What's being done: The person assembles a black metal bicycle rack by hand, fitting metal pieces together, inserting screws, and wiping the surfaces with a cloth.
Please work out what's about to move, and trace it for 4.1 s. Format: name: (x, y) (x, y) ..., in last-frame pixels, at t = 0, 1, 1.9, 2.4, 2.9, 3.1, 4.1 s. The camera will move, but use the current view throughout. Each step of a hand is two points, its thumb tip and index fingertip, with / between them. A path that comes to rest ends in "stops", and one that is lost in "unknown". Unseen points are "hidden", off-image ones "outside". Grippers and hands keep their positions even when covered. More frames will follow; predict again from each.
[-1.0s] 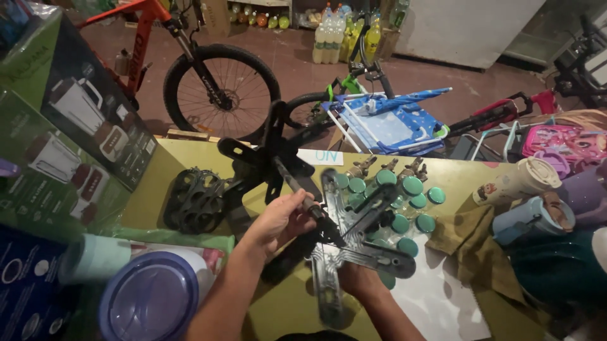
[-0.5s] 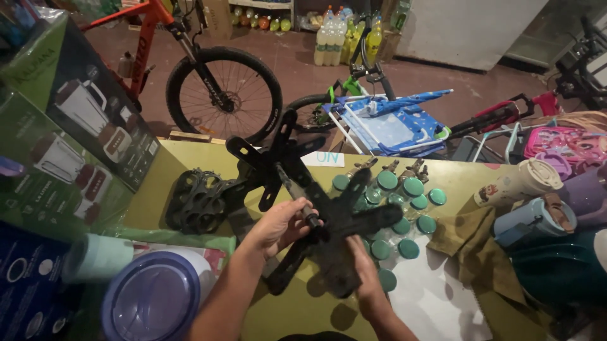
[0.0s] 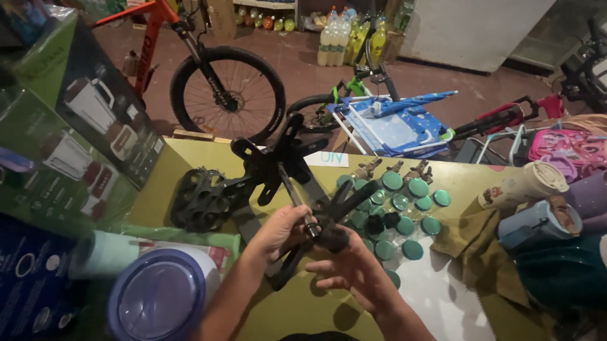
black six-armed star plate: (327, 228) (316, 231) (413, 236) (430, 269) (412, 255) (396, 246) (189, 147)
black six-armed star plate: (278, 160) (272, 166) (280, 173) (281, 179) (285, 176) stops
dark metal axle rod: (298, 201) (293, 204) (290, 209) (285, 215) (277, 222) (267, 228) (165, 254)
left hand: (307, 207)/(309, 215) (304, 209)/(306, 214) (296, 211)/(301, 213) (291, 220)/(294, 221) (285, 239)/(289, 239) (276, 246)/(279, 245) (197, 284)/(199, 279)
right hand: (351, 243)/(326, 229) (311, 256)/(322, 231) (446, 314)/(475, 272) (483, 311)/(485, 283) (467, 293)/(465, 266) (444, 281)/(449, 254) (212, 154)/(225, 138)

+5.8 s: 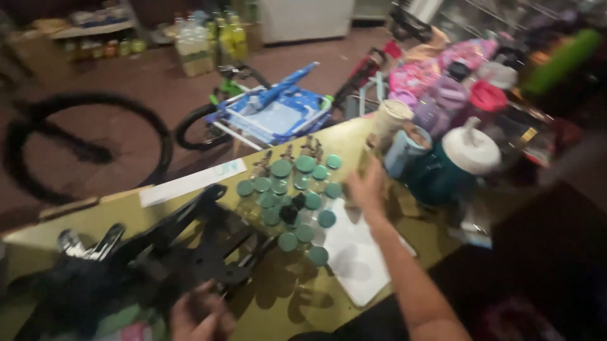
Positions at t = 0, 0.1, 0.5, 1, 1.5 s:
dark metal axle rod: hidden (232, 267) (255, 228) (243, 248) (229, 269)
olive-yellow cloth: (384, 189) (384, 189) (371, 170) (246, 231) (226, 205)
left hand: (214, 315)/(204, 286) (245, 292)/(230, 266) (250, 262)/(233, 240) (244, 249)/(233, 228) (211, 287)/(194, 251)
right hand: (352, 173)/(371, 155) (357, 180)/(379, 169) (376, 185)/(386, 181) (257, 265)/(247, 270) (244, 202)/(244, 211)

